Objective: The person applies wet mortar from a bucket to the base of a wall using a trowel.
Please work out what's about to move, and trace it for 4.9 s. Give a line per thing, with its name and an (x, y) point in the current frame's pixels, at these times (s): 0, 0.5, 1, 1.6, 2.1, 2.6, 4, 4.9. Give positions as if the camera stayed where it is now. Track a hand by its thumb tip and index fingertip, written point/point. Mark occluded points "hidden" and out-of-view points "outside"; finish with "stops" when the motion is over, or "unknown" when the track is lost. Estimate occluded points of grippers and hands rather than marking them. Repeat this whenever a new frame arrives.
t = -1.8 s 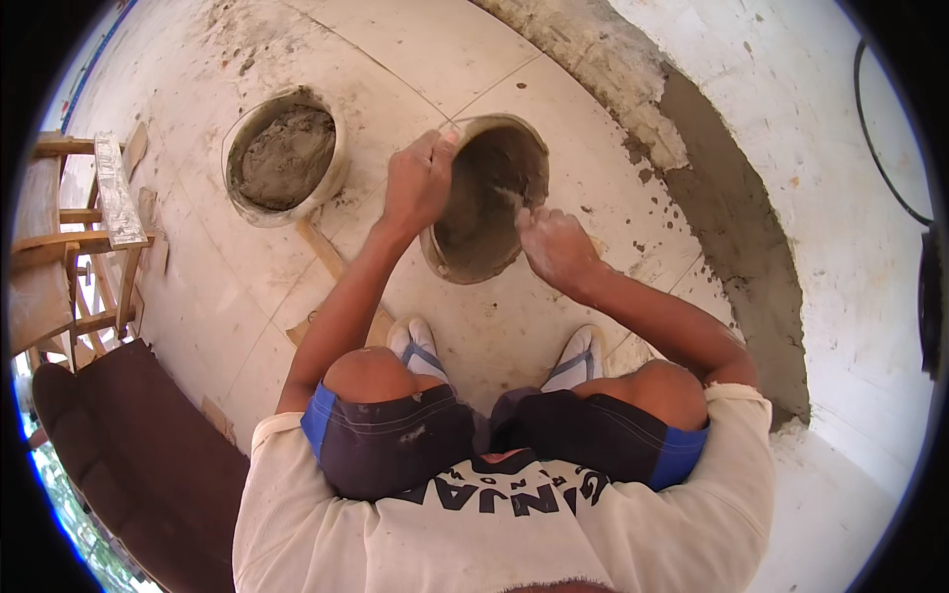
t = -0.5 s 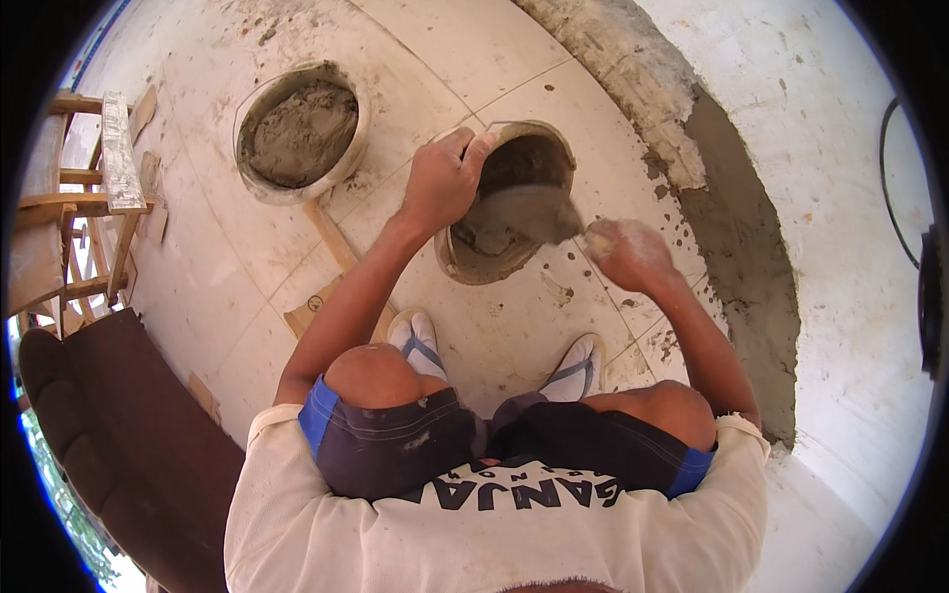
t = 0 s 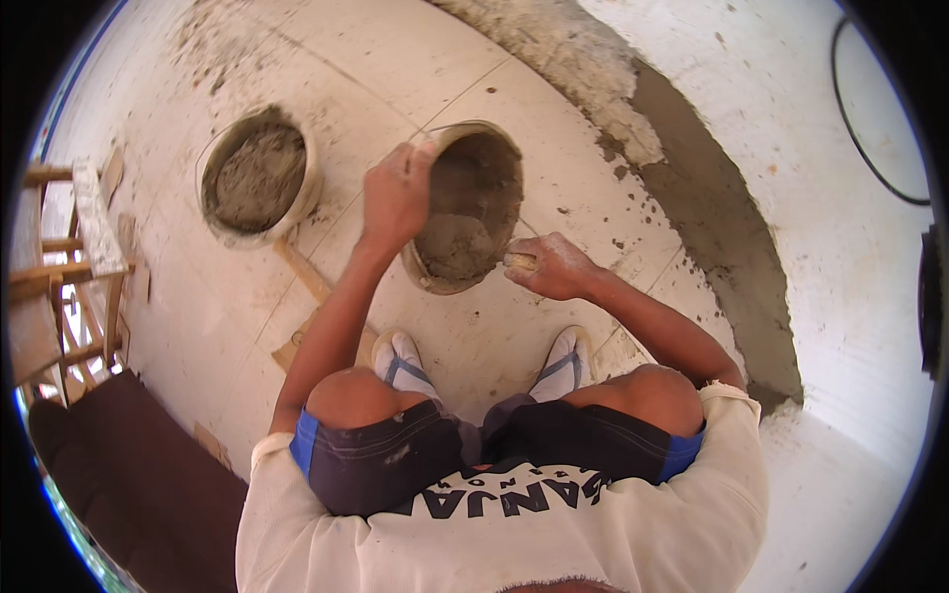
cream plastic mortar bucket: (461, 208) (426, 198) (432, 196) (432, 194) (429, 193) (429, 193) (428, 191) (453, 194)
wooden-handled trowel: (482, 252) (564, 250) (649, 195) (627, 180) (649, 190) (672, 200) (672, 193) (568, 183)
left hand: (429, 143)/(417, 168) (340, 147)/(343, 158) (349, 142)/(351, 155) (351, 139)/(355, 161) (347, 143)/(355, 156) (348, 138)/(350, 163) (349, 136)/(357, 150) (392, 132)/(385, 157)
right hand: (512, 274)/(512, 258) (613, 263)/(605, 269) (665, 229)/(668, 224) (637, 207)/(644, 201) (658, 216)/(665, 214) (683, 231)/(693, 223) (672, 218)/(685, 217) (599, 220)/(608, 204)

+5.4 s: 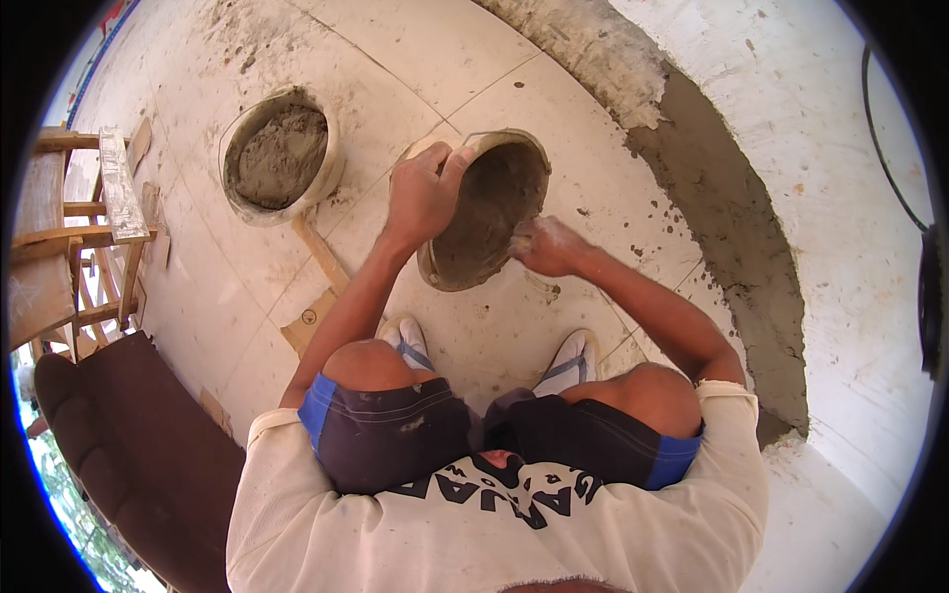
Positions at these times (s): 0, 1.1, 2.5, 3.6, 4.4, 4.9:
cream plastic mortar bucket: (477, 208) (475, 208) (444, 186) stops
wooden-handled trowel: (504, 234) (507, 239) (651, 163) (685, 179) (651, 182) (675, 185)
left hand: (469, 149)/(442, 174) (470, 155)/(449, 180) (363, 134)/(364, 164) (356, 135)/(358, 162) (363, 130)/(365, 153) (356, 129)/(357, 155)
right hand: (513, 248)/(516, 240) (527, 246)/(533, 240) (645, 199)/(660, 189) (677, 212)/(687, 207) (662, 202)/(671, 203) (684, 212)/(699, 210)

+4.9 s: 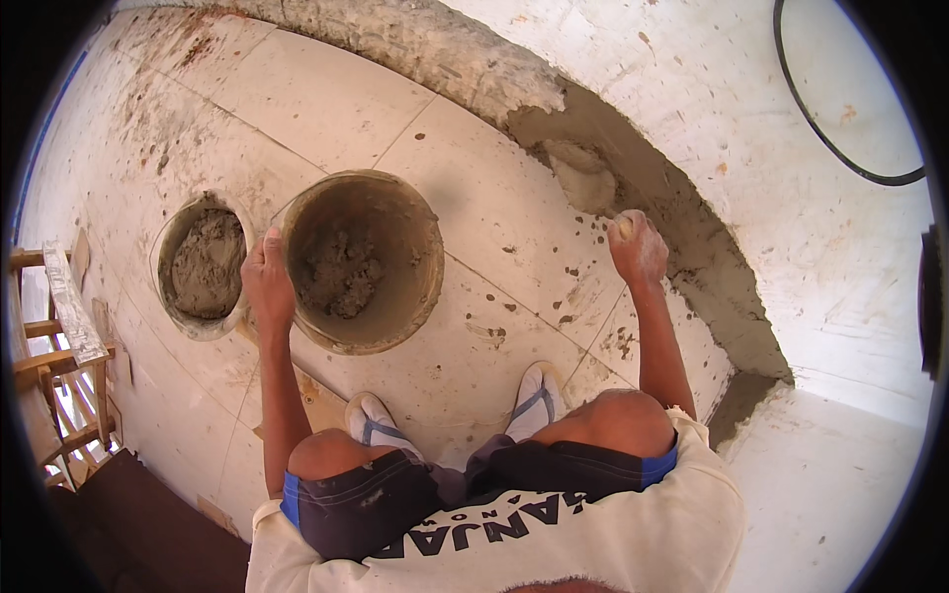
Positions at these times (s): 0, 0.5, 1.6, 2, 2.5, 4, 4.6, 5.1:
cream plastic mortar bucket: (362, 262) (357, 263) (363, 263) (353, 265) (364, 262) (388, 280) (377, 285) (387, 284)
wooden-handled trowel: (598, 199) (497, 197) (531, 150) (580, 188) (555, 188) (411, 267) (397, 237) (419, 230)
left hand: (270, 229)/(279, 253) (264, 234)/(275, 262) (271, 230)/(280, 257) (264, 239)/(276, 264) (273, 231)/(284, 255) (348, 223)/(333, 251) (339, 230)/(321, 259) (367, 220)/(350, 242)
right hand: (613, 224)/(627, 216) (554, 190)/(556, 201) (542, 178)/(547, 174) (584, 221)/(596, 213) (559, 228)/(570, 213) (443, 298)/(435, 278) (439, 284)/(425, 268) (455, 276)/(452, 259)

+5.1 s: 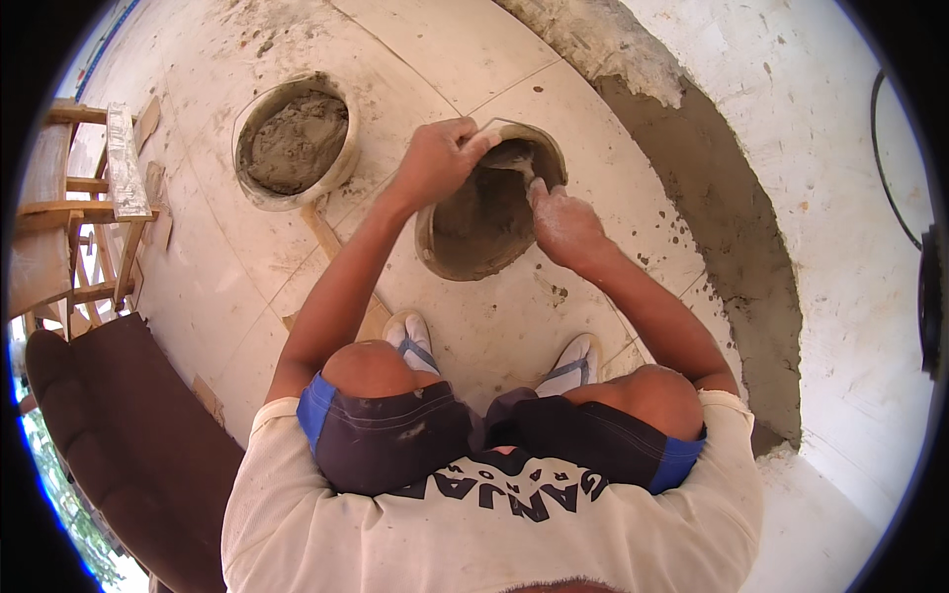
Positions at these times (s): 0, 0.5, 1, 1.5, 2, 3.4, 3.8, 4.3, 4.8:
cream plastic mortar bucket: (488, 200) (502, 201) (491, 209) (505, 213) (496, 221) (483, 192) (463, 179) stops
wooden-handled trowel: (523, 168) (519, 215) (524, 223) (560, 212) (503, 265) (508, 230) (613, 149) (686, 142) (674, 131)
left hand: (489, 135)/(464, 151) (505, 142)/(477, 157) (510, 153)/(479, 165) (532, 183)/(505, 194) (513, 194)/(489, 204) (435, 134)/(422, 159) (387, 127)/(388, 156) (390, 117)/(381, 150) (392, 122)/(390, 151)
right hand: (544, 221)/(546, 205) (533, 252)/(533, 235) (549, 257)/(552, 237) (564, 241)/(570, 224) (505, 276)/(501, 262) (543, 262)/(547, 238) (654, 172)/(647, 181) (683, 182)/(692, 180) (664, 160)/(681, 159)

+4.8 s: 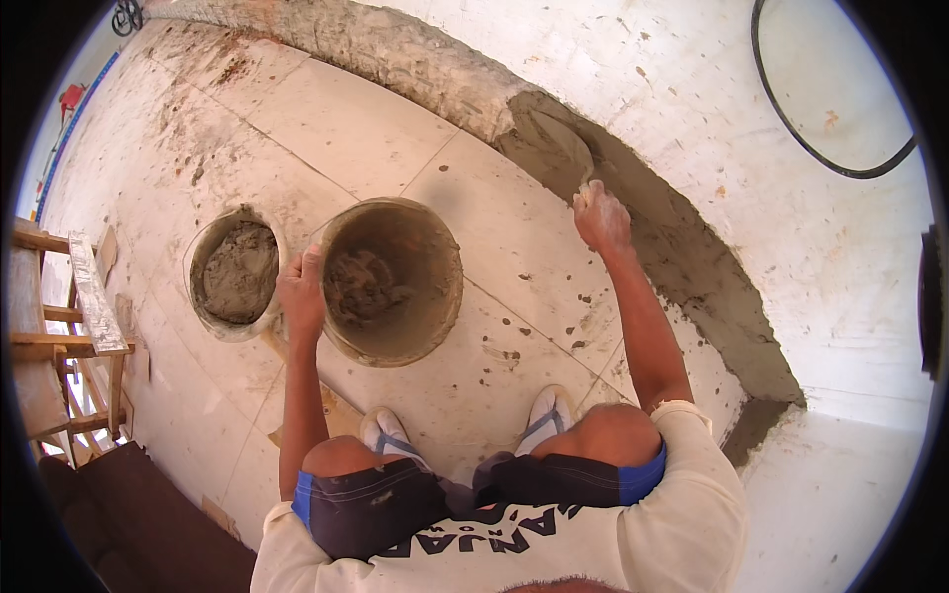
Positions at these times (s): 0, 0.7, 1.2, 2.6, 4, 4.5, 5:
wooden-handled trowel: (580, 166) (610, 183) (653, 195) (567, 179) (603, 205) (536, 158) (581, 198)
left hand: (313, 245)/(319, 271) (322, 240)/(318, 272) (315, 245)/(317, 275) (307, 244)/(317, 267) (306, 245)/(319, 261) (306, 244)/(314, 270) (327, 233)/(323, 261)
right hand: (578, 198)/(594, 191) (606, 211)/(621, 202) (643, 226)/(656, 219) (562, 215)/(575, 209) (593, 236)/(608, 227) (542, 185)/(553, 179) (573, 249)/(579, 235)

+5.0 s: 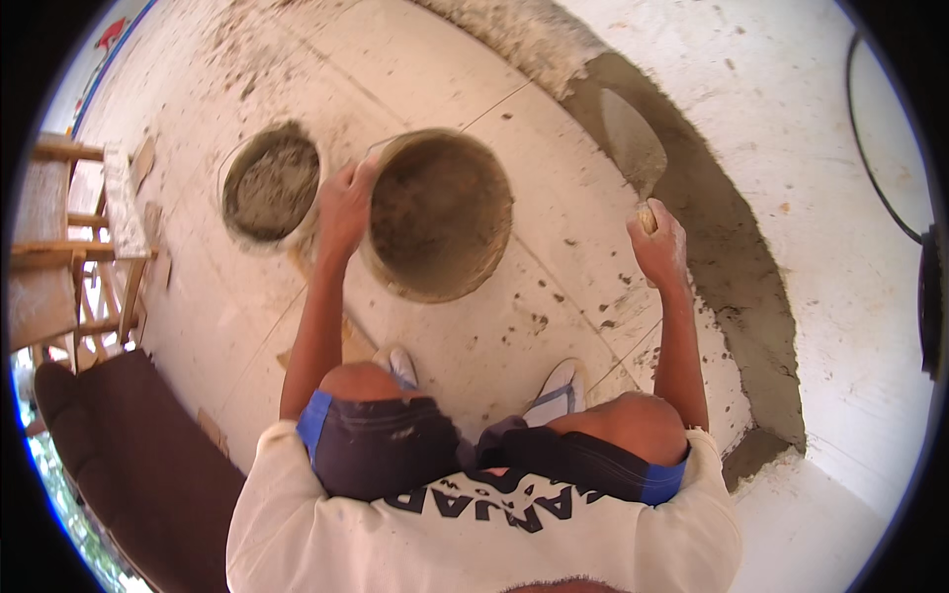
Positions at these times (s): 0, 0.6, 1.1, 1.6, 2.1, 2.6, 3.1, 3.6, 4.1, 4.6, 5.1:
cream plastic mortar bucket: (434, 215) (436, 227) (439, 237) (447, 240) (457, 245) (465, 240) (466, 227) (468, 223) (328, 155) (312, 113) (333, 85)
wooden-handled trowel: (641, 173) (466, 256) (466, 206) (472, 224) (489, 262) (519, 229) (503, 278) (506, 259) (567, 215) (392, 122) (400, 93)
left hand: (370, 160)/(362, 188) (392, 173)/(371, 203) (405, 182)/(382, 209) (420, 186)/(393, 211) (454, 206)/(419, 223) (479, 228)/(446, 239) (486, 255)/(442, 262) (411, 209)/(384, 244) (223, 152)/(227, 200) (242, 107)/(227, 151) (305, 78)/(283, 106)
right hand: (623, 223)/(632, 210) (501, 278)/(494, 265) (494, 263)/(486, 239) (500, 267)/(498, 254) (516, 286)/(514, 268) (520, 265)/(530, 251) (507, 303)/(495, 294) (535, 298)/(513, 285) (604, 274)/(578, 255) (440, 177)/(429, 152) (432, 111)/(427, 96)

